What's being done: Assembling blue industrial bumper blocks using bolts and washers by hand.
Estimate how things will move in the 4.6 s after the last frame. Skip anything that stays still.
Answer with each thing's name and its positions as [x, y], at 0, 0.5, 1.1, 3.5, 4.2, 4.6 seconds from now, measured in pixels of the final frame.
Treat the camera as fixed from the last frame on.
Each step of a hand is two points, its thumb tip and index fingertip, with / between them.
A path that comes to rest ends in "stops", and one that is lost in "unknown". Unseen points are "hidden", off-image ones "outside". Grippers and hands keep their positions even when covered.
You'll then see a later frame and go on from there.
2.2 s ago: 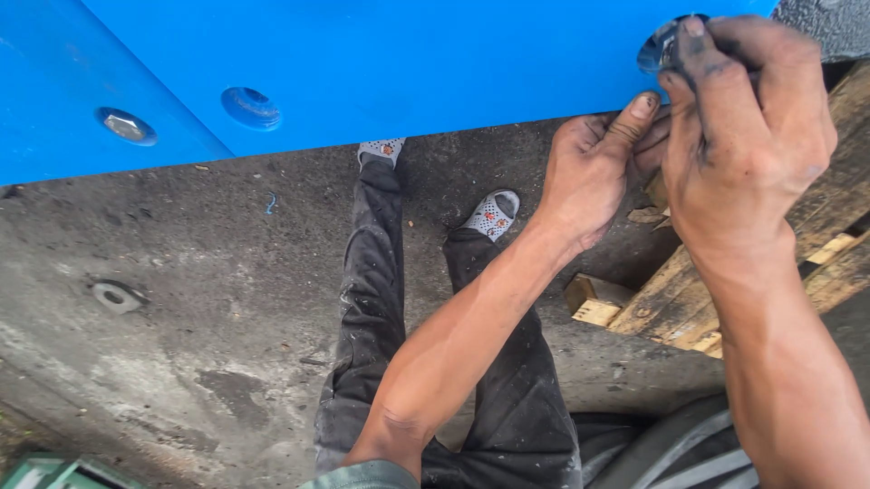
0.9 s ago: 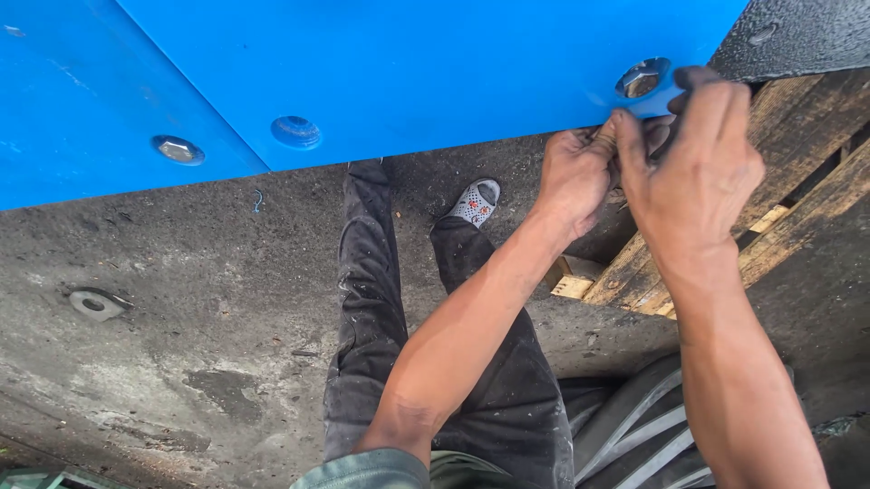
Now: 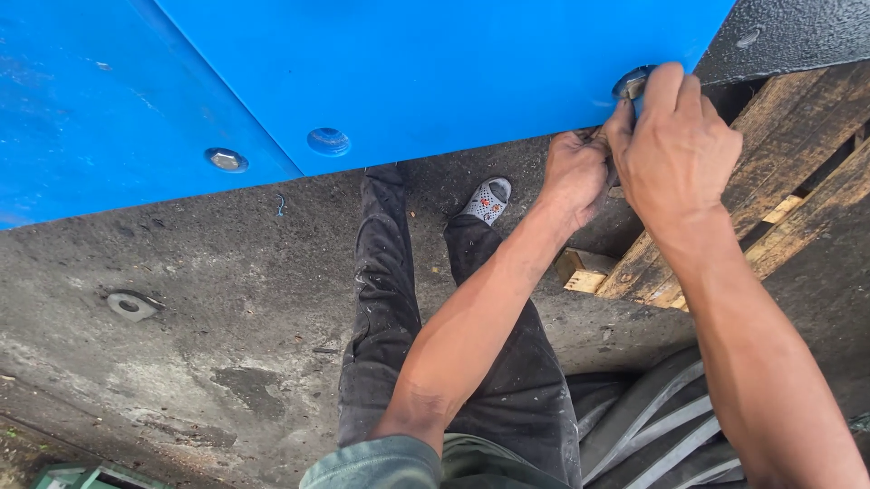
silver hex bolt: [633, 86] [628, 83] [624, 97] [635, 188] stops
left hand: [617, 119]/[631, 120] [607, 123]/[620, 119] [598, 129]/[610, 122] unknown
right hand: [622, 106]/[661, 103] [611, 98]/[649, 104] [602, 104]/[644, 108] unknown

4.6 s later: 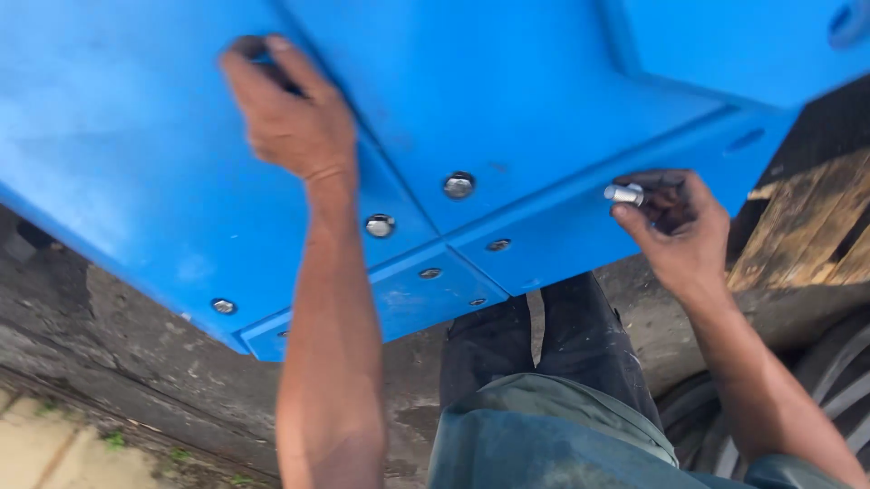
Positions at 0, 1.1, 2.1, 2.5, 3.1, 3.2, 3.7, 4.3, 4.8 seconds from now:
silver hex bolt: [625, 194] [804, 130] [761, 124] [767, 118] [770, 121] [771, 122] [763, 115] [760, 135] [752, 115]
left hand: [270, 44]/[256, 46] [680, 215]/[675, 203] [686, 208]/[681, 202] [685, 207]/[683, 200] [687, 206]/[681, 200] [688, 206]/[682, 199] [685, 205]/[680, 199] [689, 200]/[683, 193] [698, 196]/[695, 189]
right hand: [621, 203]/[642, 171] [777, 132]/[800, 114] [766, 130]/[768, 118] [755, 130]/[775, 120] [765, 136]/[786, 118] [755, 133]/[789, 121] [756, 120]/[777, 116] [747, 144]/[785, 132] [766, 126]/[787, 125]

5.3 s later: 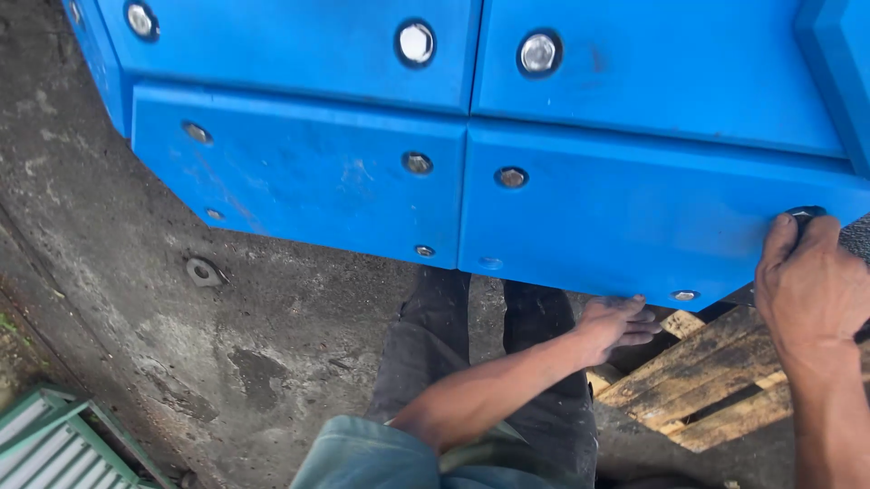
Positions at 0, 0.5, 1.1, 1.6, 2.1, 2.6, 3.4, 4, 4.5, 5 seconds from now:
silver hex bolt: [805, 216] [839, 220] outside stops
silver hex bolt: hidden hidden hidden [697, 388] [737, 397] [672, 315] [680, 302] [679, 254] [694, 256] [689, 258]
left hand: [644, 298]/[645, 304] outside outside [635, 178]/[627, 161] [617, 291]/[624, 282] [611, 272]/[627, 283] [620, 276]/[638, 282] [614, 274]/[627, 284] [607, 263]/[610, 278] [596, 263]/[602, 274]
right hand: [780, 229]/[804, 256] [843, 221]/[800, 241] unknown

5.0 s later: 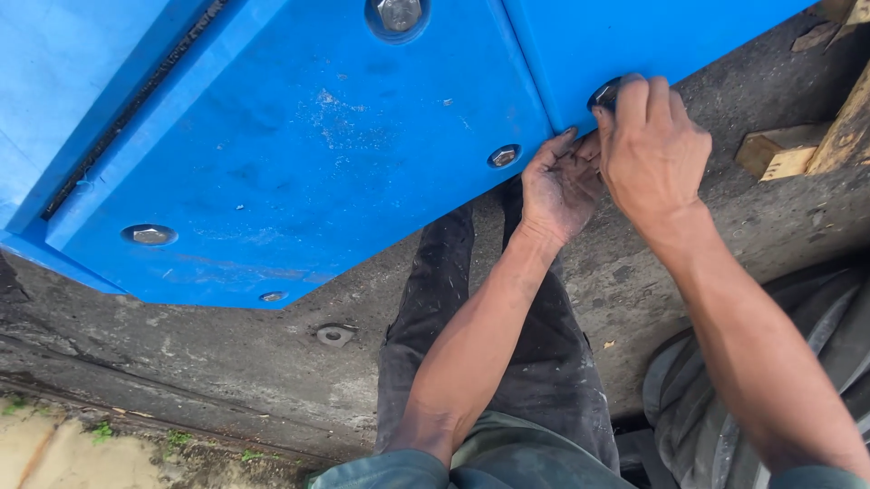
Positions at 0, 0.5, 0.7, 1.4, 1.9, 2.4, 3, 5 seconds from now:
silver hex bolt: [606, 96] [632, 111] [622, 108] [607, 159] [561, 161] [561, 161] [561, 161] hidden
left hand: [568, 136]/[582, 144] [566, 146]/[593, 138] [546, 156]/[572, 144] outside outside outside [331, 353]/[330, 341] unknown
right hand: [593, 112]/[633, 103] [607, 102]/[595, 129] [594, 104]/[601, 114] [579, 142]/[610, 136] outside [612, 120]/[606, 65] [389, 231]/[390, 192] [147, 200]/[190, 195]

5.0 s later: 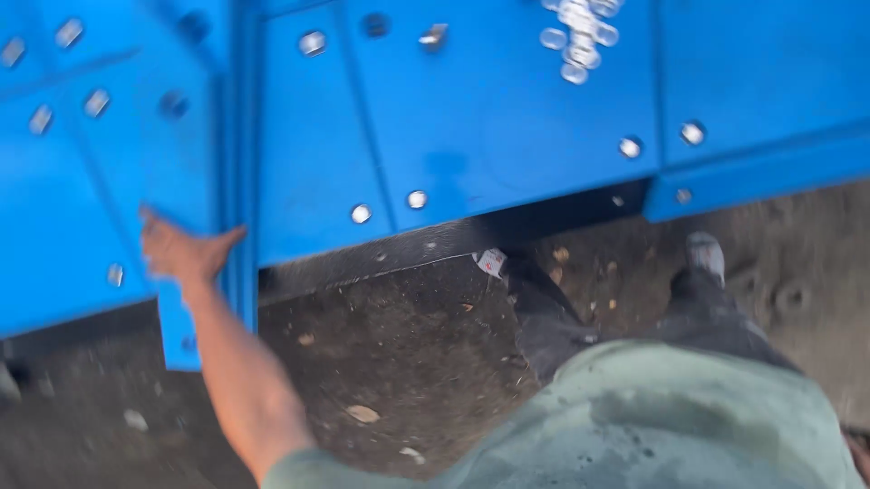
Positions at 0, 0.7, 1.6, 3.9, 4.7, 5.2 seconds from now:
long narrow blue bumper block: [182, 190] [530, 161] [782, 4] outside outside outside
left hand: [241, 231]/[134, 211] [547, 232]/[510, 174] [792, 72]/[744, 10] outside outside outside
right hand: [832, 429]/[835, 413] [830, 434]/[827, 438] outside outside outside outside

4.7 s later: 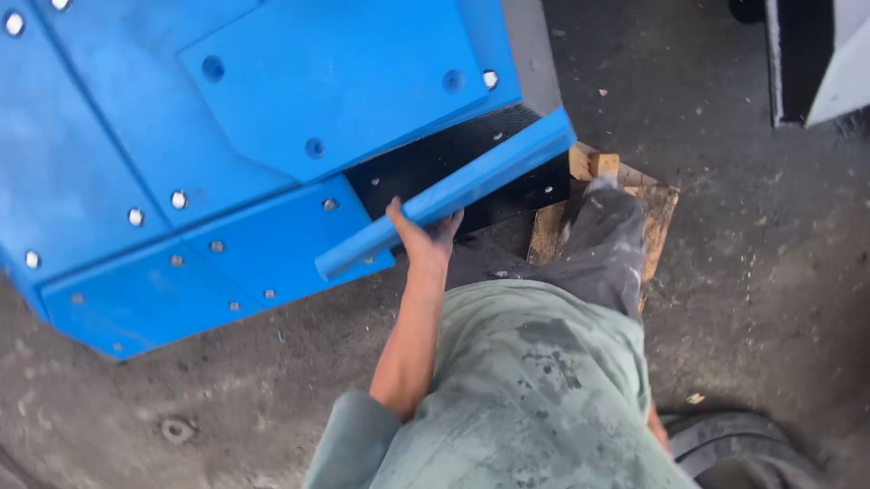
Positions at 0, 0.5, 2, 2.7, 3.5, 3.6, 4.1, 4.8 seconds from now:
long narrow blue bumper block: [446, 196] [507, 226] [536, 113] [517, 104] [523, 104] [523, 101] [520, 99] [515, 88]
left hand: [395, 208]/[421, 201] [466, 235]/[486, 233] [511, 138]/[538, 140] [511, 122]/[516, 134] [515, 115]/[524, 119] [518, 113]/[526, 118] [517, 113]/[523, 116] [515, 89]/[521, 104]
right hand: [646, 377]/[637, 375] [714, 134]/[726, 129] [541, 84]/[550, 66] [529, 67]/[533, 57] [537, 69]/[541, 61] [538, 66]/[542, 58] outside [523, 16]/outside

